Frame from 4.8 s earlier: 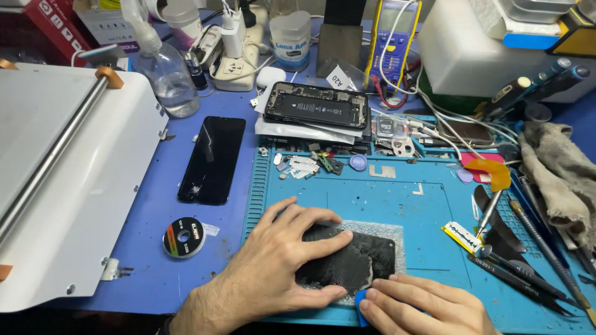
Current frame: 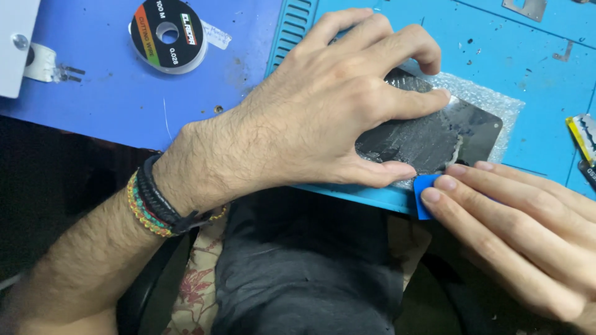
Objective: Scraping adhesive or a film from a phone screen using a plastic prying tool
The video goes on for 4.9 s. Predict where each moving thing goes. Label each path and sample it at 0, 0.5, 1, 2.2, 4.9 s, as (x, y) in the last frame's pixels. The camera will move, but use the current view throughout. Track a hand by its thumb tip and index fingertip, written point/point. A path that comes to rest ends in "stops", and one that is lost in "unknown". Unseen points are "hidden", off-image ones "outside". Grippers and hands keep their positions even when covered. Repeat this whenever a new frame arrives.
blue plastic prying card: hidden hidden (435, 192) (446, 189) hidden
left hand: (414, 178)/(434, 109) (416, 177)/(432, 110) (417, 179)/(435, 110) (416, 178)/(445, 105) (418, 170)/(417, 108)

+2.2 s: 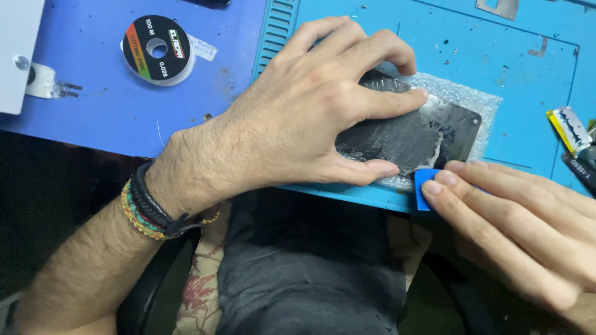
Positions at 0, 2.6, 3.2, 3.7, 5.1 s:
blue plastic prying card: (424, 182) hidden (434, 176) (428, 177) (424, 179)
left hand: (397, 174)/(417, 102) (399, 166)/(391, 106) (400, 167)/(390, 105) (404, 168)/(390, 108) (402, 168)/(384, 109)

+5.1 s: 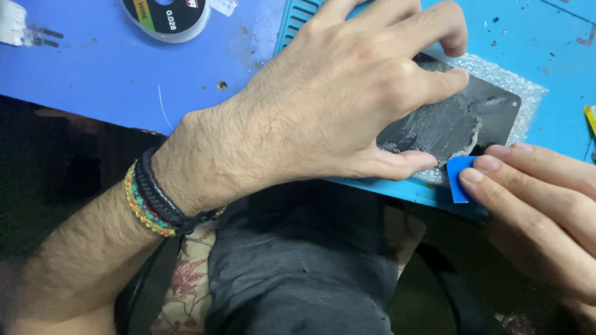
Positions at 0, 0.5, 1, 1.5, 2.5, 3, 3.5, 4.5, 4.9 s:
left hand: (437, 159)/(430, 91) (435, 160)/(432, 90) (435, 163)/(431, 90) (433, 164)/(433, 90) (435, 165)/(445, 86) (432, 164)/(445, 84) (435, 165)/(431, 90) (434, 164)/(433, 87) (434, 163)/(429, 91)
right hand: (502, 241)/(475, 175) (498, 228)/(477, 172) (495, 234)/(477, 179) (502, 238)/(478, 175) (502, 239)/(473, 173) (501, 237)/(471, 174) (495, 233)/(469, 173) (490, 237)/(461, 174) (491, 243)/(460, 179)

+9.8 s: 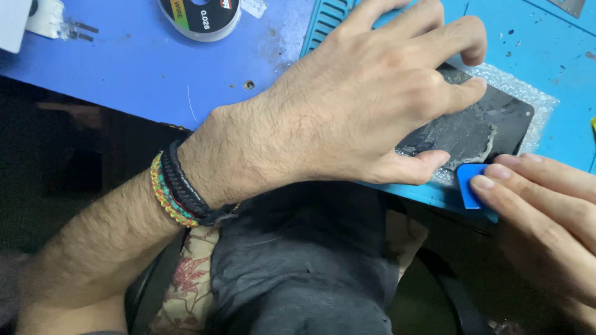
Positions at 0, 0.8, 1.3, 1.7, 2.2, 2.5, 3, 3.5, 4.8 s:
blue plastic prying card: (466, 180) (461, 177) (464, 179) (469, 180) (456, 179) (464, 182) (460, 179) (468, 183) outside
left hand: (451, 161)/(448, 99) (453, 160)/(453, 98) (451, 160)/(460, 97) (450, 160)/(464, 97) (451, 162)/(459, 98) (452, 161)/(462, 96) (451, 162)/(465, 96) (452, 162)/(462, 97) (475, 157)/(528, 84)
right hand: (503, 242)/(478, 183) (501, 242)/(473, 184) (505, 245)/(475, 186) (509, 241)/(479, 185) (496, 247)/(465, 184) (507, 249)/(475, 188) (503, 242)/(470, 183) (506, 245)/(472, 186) outside

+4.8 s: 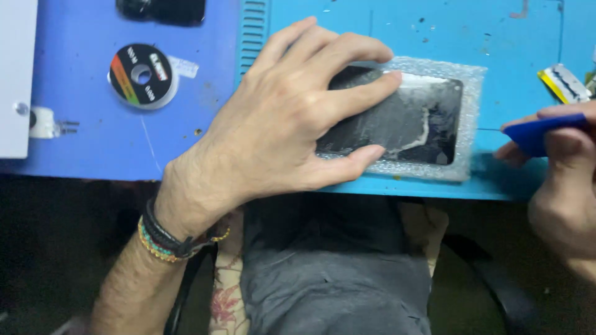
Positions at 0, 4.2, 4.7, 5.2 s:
left hand: (381, 148)/(393, 80) (355, 153)/(357, 86) (358, 150)/(358, 87) (360, 153)/(362, 88)

